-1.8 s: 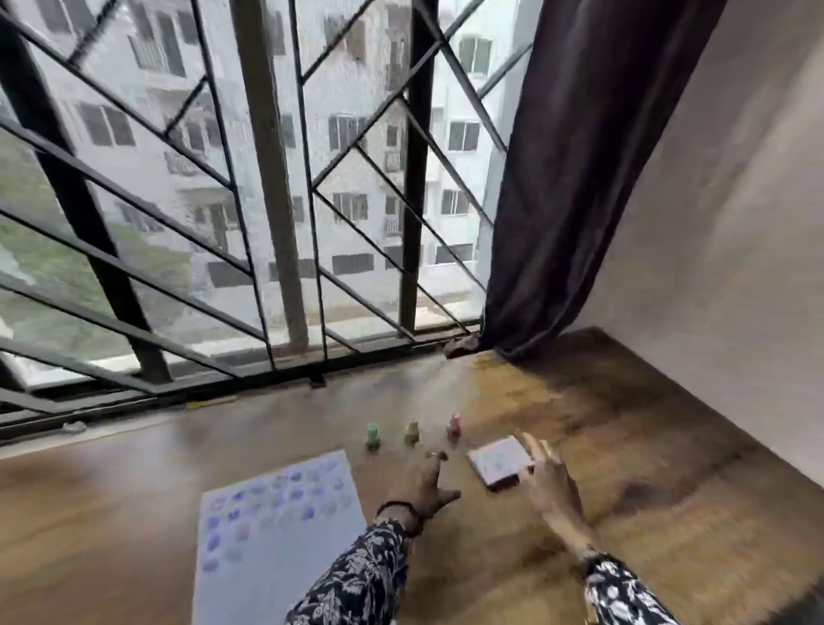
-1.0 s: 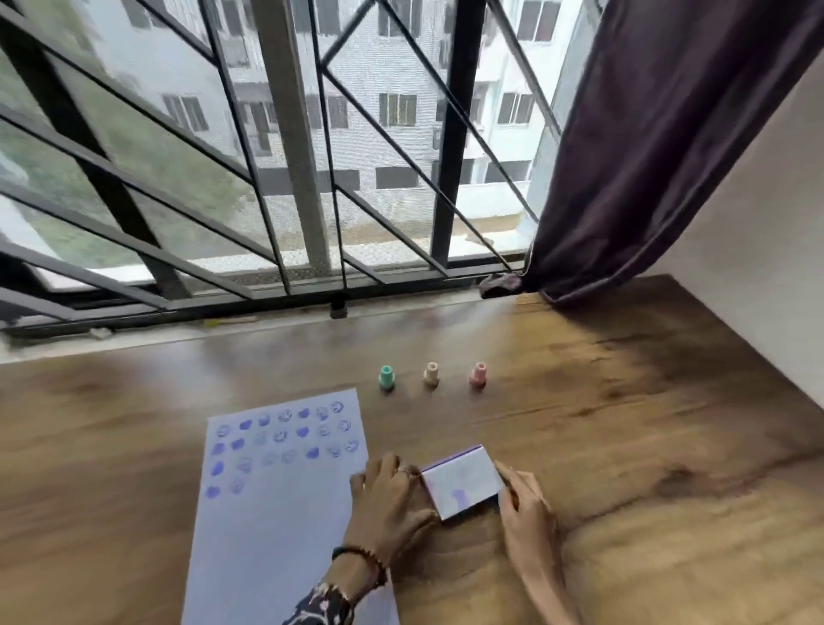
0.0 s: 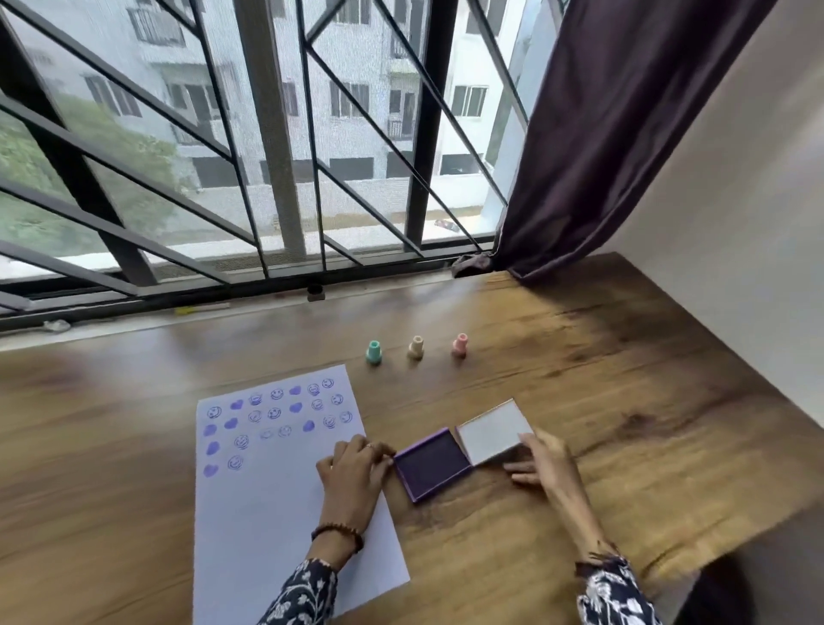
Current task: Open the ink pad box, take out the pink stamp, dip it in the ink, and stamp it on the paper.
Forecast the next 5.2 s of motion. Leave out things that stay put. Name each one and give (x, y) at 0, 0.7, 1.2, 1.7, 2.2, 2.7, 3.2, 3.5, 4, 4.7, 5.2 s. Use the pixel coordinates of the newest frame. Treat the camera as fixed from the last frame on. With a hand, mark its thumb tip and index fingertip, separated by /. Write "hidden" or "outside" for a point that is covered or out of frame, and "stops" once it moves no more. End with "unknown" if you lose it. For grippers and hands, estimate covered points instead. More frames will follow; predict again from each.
pink stamp: (461, 344) (459, 346) (451, 409) (462, 436) (439, 465) (423, 458) (397, 458) (261, 454) (249, 456) (311, 433) (427, 401)
pink stamp cap: hidden hidden (441, 411) (424, 416) (408, 421) stops
left hand: (388, 451)/(396, 448) (425, 387)/(427, 387) (437, 406)/(445, 408) (413, 408)/(410, 393) (413, 442)/(403, 424) (420, 494)/(410, 438) (346, 491)/(331, 438) (222, 508)/(195, 449) (215, 508)/(193, 452) (211, 495)/(193, 450) (367, 428)/(365, 410)
right hand: (519, 435)/(509, 432) (461, 340)/(454, 332) (452, 406)/(444, 399) (469, 434)/(464, 429) (439, 462)/(441, 450) (431, 444)/(429, 447) (386, 458)/(392, 461) (256, 450)/(257, 455) (253, 445)/(257, 440) (310, 430)/(309, 428) (431, 401)/(424, 398)

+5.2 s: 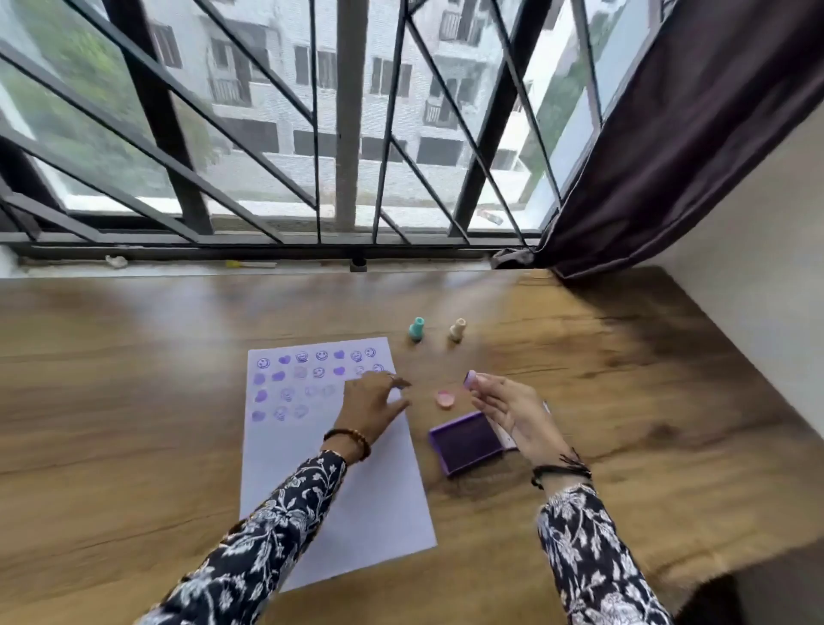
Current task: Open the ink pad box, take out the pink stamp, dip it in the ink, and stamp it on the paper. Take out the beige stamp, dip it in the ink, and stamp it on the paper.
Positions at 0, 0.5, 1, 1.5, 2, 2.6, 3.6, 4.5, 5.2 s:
pink stamp: (472, 379) (468, 386) (450, 368) (436, 357) (510, 338) (503, 322) stops
pink stamp cap: (444, 398) (451, 392) (445, 368) (427, 358) hidden hidden hidden hidden hidden
beige stamp: (457, 329) (457, 329) (457, 329) (457, 329) (457, 329) (464, 331) (437, 386) (462, 439) (345, 408)
beige stamp cap: hidden hidden hidden hidden hidden hidden (421, 390) (425, 408) (234, 401)
left hand: (409, 396)/(407, 380) (451, 395)/(448, 380) (445, 382)/(447, 363) (428, 372)/(429, 354) (450, 356)/(443, 344) (470, 340)/(463, 330) (427, 402)/(426, 381) (428, 412)/(431, 415) (239, 405)/(250, 400)
right hand: (477, 379)/(469, 376) (469, 384)/(466, 377) (455, 370)/(462, 354) (441, 352)/(442, 352) (507, 337)/(515, 324) (508, 320)/(511, 307) (449, 368)/(435, 376) (468, 426)/(468, 426) (337, 409)/(341, 412)

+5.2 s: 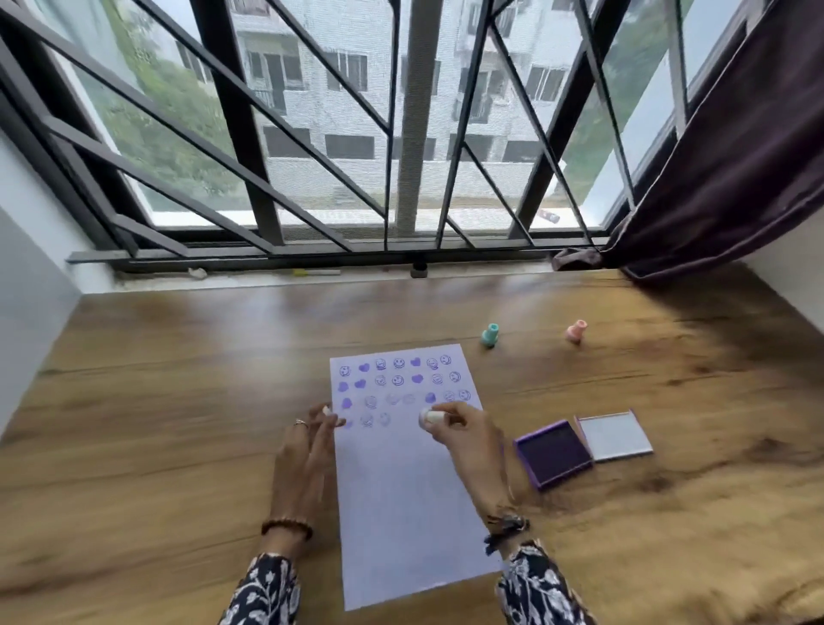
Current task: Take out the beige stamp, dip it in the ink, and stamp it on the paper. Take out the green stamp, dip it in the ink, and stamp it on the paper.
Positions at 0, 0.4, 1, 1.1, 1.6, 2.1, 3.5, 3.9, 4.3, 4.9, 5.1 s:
beige stamp: (433, 419) (400, 420) (408, 408) (420, 392) (460, 415) (545, 392) (540, 332) stops
beige stamp cap: (327, 411) (314, 420) (313, 421) (316, 419) (441, 416) (524, 395) hidden hidden hidden hidden hidden
green stamp: (491, 334) (491, 334) (491, 334) (491, 334) (491, 334) (491, 334) (491, 334) (502, 337) (545, 380) (585, 430) (583, 434)
green stamp cap: hidden hidden hidden hidden hidden hidden hidden hidden (533, 380) (527, 430) (523, 440)
left hand: (332, 415)/(341, 410) (318, 425)/(321, 416) (320, 427)/(322, 414) (323, 426)/(324, 411) (443, 431)/(444, 411) (520, 408)/(525, 397) (489, 346)/(487, 348) (493, 344)/(498, 339) (527, 384)/(533, 373) (526, 434)/(532, 425) (521, 442)/(528, 437)
right hand: (426, 420)/(429, 422) (406, 411)/(406, 410) (407, 416)/(409, 413) (417, 397)/(417, 393) (467, 426)/(463, 401) (546, 399)/(546, 376) (529, 355)/(526, 344) (504, 349)/(500, 329) (549, 381)/(547, 370) (595, 435)/(591, 423) (579, 433)/(579, 428)

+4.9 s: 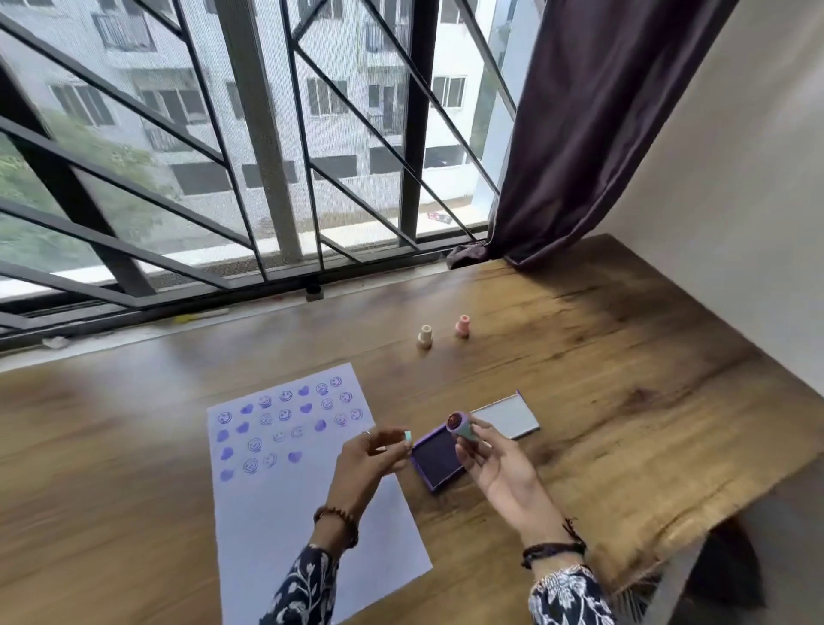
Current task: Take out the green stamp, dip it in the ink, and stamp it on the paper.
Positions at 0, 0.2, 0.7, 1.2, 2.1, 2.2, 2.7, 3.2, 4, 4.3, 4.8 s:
green stamp: (461, 425) (457, 430) (444, 450) (389, 442) (311, 444) (308, 446) (377, 453) (359, 447) (386, 392) (382, 369) (382, 347)
green stamp cap: (408, 438) (408, 448) (407, 448) (294, 455) (218, 493) (217, 492) (280, 470) (346, 451) (382, 403) hidden hidden
left hand: (409, 443)/(412, 432) (407, 451)/(411, 444) (405, 451)/(410, 446) (292, 459)/(297, 450) (209, 488)/(216, 480) (208, 488)/(215, 481) (273, 468)/(277, 463) (341, 452)/(350, 446) (379, 415)/(381, 397) (385, 383)/(378, 371) (380, 357)/(371, 349)
right hand: (472, 427)/(464, 417) (455, 429)/(452, 425) (450, 445)/(445, 436) (376, 448)/(384, 443) (323, 435)/(320, 429) (326, 435)/(322, 436) (378, 459)/(372, 442) (362, 458)/(355, 437) (407, 402)/(393, 390) (407, 382)/(387, 366) (405, 359)/(388, 347)

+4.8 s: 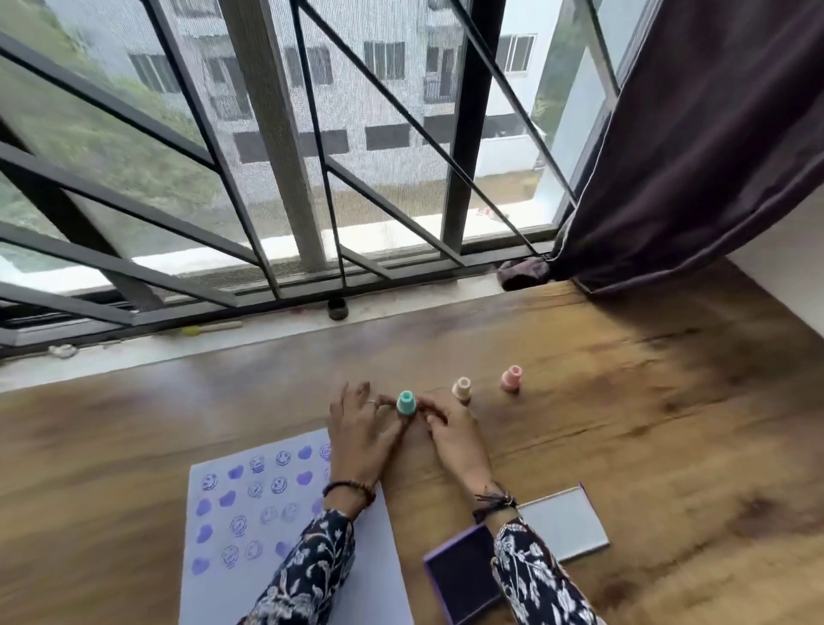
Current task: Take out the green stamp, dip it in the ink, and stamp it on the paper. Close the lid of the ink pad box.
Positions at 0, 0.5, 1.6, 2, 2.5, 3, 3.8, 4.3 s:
purple ink pad base: (463, 575) (463, 575) (447, 561) (446, 559) (461, 546) (458, 533) (529, 523) (580, 440)
white ink pad lid: (564, 524) (538, 531) (487, 555) (480, 551) (485, 571) (469, 547) (517, 490) (571, 417)
left hand: (402, 414)/(393, 400) (466, 611)/(426, 520) (456, 610)/(427, 542) (409, 558)/(419, 552) (417, 558)/(423, 559) (404, 558)/(424, 558) (506, 538)/(484, 510) (572, 465)/(543, 429)
right hand: (433, 420)/(413, 401) (538, 510)/(523, 497) outside/(486, 623) (461, 604)/(493, 519) (464, 620)/(502, 535) (449, 597)/(486, 516) (558, 515)/(558, 495) (621, 441)/(612, 423)

